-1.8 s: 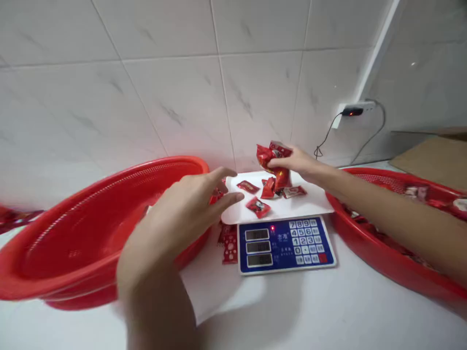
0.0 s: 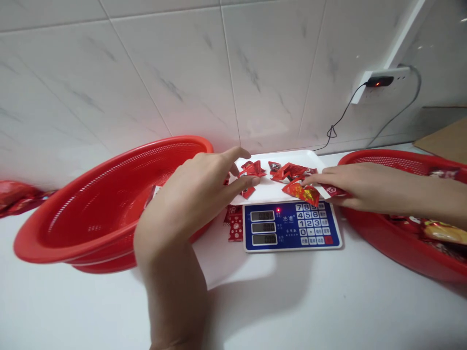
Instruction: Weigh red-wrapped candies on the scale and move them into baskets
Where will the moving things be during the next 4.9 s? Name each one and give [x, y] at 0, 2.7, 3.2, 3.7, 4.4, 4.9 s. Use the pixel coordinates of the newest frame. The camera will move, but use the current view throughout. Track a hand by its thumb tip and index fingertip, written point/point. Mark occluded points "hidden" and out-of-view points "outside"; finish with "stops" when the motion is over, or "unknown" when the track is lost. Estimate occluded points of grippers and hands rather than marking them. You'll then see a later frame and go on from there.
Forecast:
bunch of red-wrapped candies: [292, 180] [292, 180] [292, 180] [292, 180] [280, 171] [287, 175]
red and white candy packet: [332, 192] [311, 134] [274, 179] [274, 179] hidden hidden
left hand: [253, 176]/[250, 162] [258, 184]/[248, 179] [240, 183]/[230, 180] [241, 184]/[232, 174] [290, 196]/[273, 149] [294, 196]/[293, 156]
right hand: [330, 195]/[302, 187] [287, 153]/[283, 126] [315, 177]/[315, 168] [315, 194]/[312, 188] [282, 193]/[278, 154] [284, 161]/[275, 153]

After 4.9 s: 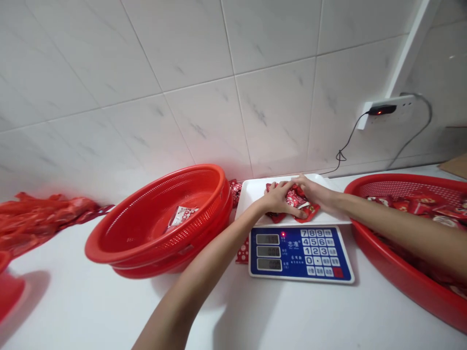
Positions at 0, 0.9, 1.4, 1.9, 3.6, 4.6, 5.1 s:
bunch of red-wrapped candies: [293, 199] [284, 163] [177, 184] [176, 199] stops
small red candy packet: hidden [280, 212] [280, 201] [293, 197] hidden hidden hidden
bunch of red and yellow snack packets: hidden hidden hidden hidden [436, 172] [284, 199] [284, 199]
left hand: [302, 221]/[301, 180] [285, 180]/[282, 154] [186, 188]/[187, 187] [178, 185]/[186, 176] unknown
right hand: [289, 186]/[284, 178] [284, 185]/[283, 176] [281, 202]/[275, 194] [295, 196]/[287, 195] [408, 186]/[400, 173] [283, 162]/[281, 161] [397, 253]/[366, 223]

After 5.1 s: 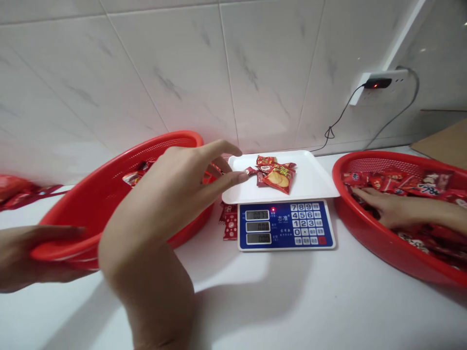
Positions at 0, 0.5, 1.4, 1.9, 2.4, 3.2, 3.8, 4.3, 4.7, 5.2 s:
few dark red candies: hidden hidden hidden hidden [398, 187] [327, 147] [324, 155] hidden hidden hidden
left hand: [245, 171]/[239, 166] [248, 173]/[242, 163] [244, 171]/[238, 164] [239, 171]/[234, 161] [240, 175]/[237, 165] stops
right hand: [368, 220]/[344, 196] [358, 205]/[344, 197] [340, 145]/[340, 133] unknown

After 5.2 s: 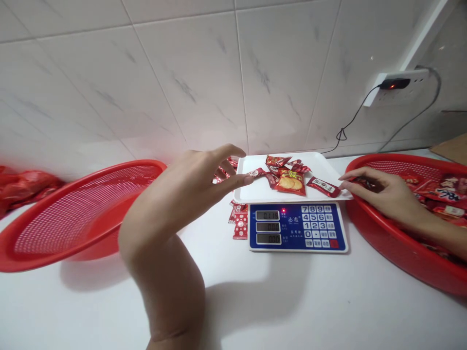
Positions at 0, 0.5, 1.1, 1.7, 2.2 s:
long red candy with white label: [323, 187] [323, 187] [323, 187] [335, 184] [346, 182]
right hand: [340, 184]/[340, 181] [343, 185]/[341, 182] [347, 181]/[344, 179] [327, 184]/[326, 181] [343, 187]/[337, 180]

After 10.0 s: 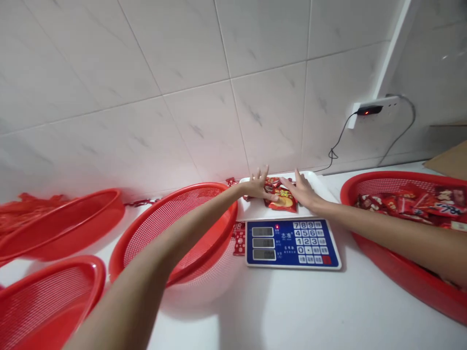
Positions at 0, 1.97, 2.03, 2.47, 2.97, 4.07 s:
bunch of red and yellow snack packets: [279, 194] [194, 250] stops
pair of small red candies: hidden [271, 198] [278, 197] [269, 194] [195, 235] hidden
left hand: [282, 207]/[267, 167] [255, 208]/[265, 187] [271, 210]/[284, 186] [262, 201]/[271, 195] [194, 252]/[197, 242] unknown
right hand: [273, 182]/[284, 168] [386, 219]/[360, 192] [424, 246]/[386, 200] [414, 266]/[372, 214] [400, 250]/[370, 228] [399, 245]/[370, 228]

